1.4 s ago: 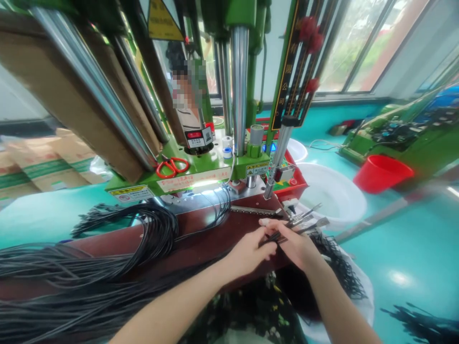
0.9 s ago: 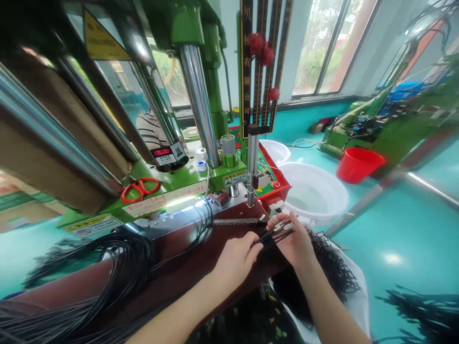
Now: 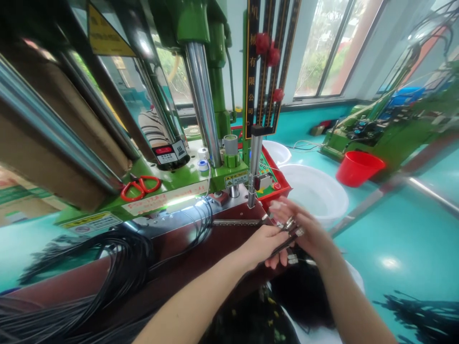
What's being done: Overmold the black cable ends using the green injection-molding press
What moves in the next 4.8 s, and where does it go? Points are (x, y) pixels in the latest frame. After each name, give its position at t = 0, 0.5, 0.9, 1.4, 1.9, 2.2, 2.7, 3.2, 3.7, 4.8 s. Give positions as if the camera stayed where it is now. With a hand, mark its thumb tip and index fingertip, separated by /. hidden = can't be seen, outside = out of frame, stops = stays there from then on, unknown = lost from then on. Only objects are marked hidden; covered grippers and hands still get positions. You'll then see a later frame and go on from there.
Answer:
small bunch of black cables with metal plugs: (278, 245) (277, 264) (237, 257) (226, 274) (235, 259) (250, 253) (251, 255) (247, 258) (238, 254) (243, 262)
metal connector jig bar: (237, 223) (237, 223) (237, 223) (230, 222) (239, 228) (258, 229) (256, 225) (253, 228) (252, 227) (245, 231)
left hand: (290, 231)/(292, 245) (296, 243)/(297, 256) (245, 241)/(247, 248) (235, 257)/(235, 262) (246, 244)/(244, 251) (259, 249)/(255, 253) (255, 245)/(255, 253) (256, 252)/(251, 259) (244, 239)/(246, 248) (250, 246)/(246, 252)
right hand: (295, 211)/(282, 199) (268, 225)/(253, 225) (248, 220)/(241, 219) (252, 221)/(246, 215) (251, 242)/(258, 251) (264, 233)/(262, 242) (261, 235)/(255, 231) (261, 238)/(256, 227) (260, 239)/(254, 228) (255, 246)/(250, 233)

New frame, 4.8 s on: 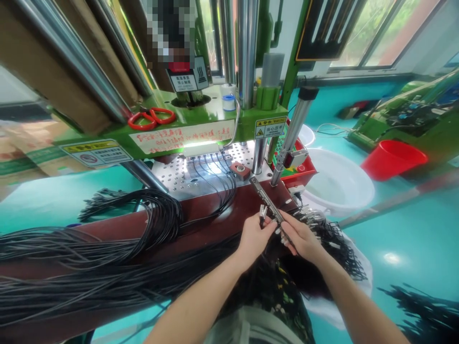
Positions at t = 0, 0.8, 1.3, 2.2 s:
left hand: (276, 222)/(271, 226) (272, 210)/(266, 219) (256, 202)/(255, 211) (249, 197)/(250, 212)

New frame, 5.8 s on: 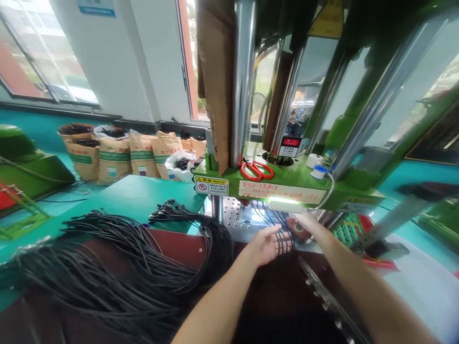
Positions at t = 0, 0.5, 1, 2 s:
small bunch of overmolded black cables: (283, 241) (279, 238) (299, 258) (171, 227)
left hand: (279, 227)/(285, 229) (278, 225)/(281, 221) (296, 238)/(310, 247) (164, 202)/(176, 207)

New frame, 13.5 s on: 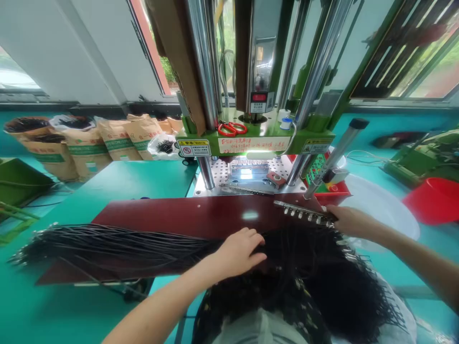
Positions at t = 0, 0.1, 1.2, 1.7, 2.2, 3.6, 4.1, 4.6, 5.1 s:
small bunch of black cables with metal plugs: (301, 237) (299, 232) (253, 193) (255, 196) (250, 198) (257, 191) stops
left hand: (264, 257)/(264, 248) (271, 257)/(270, 245) (259, 172)/(261, 177) (255, 175)/(255, 178) unknown

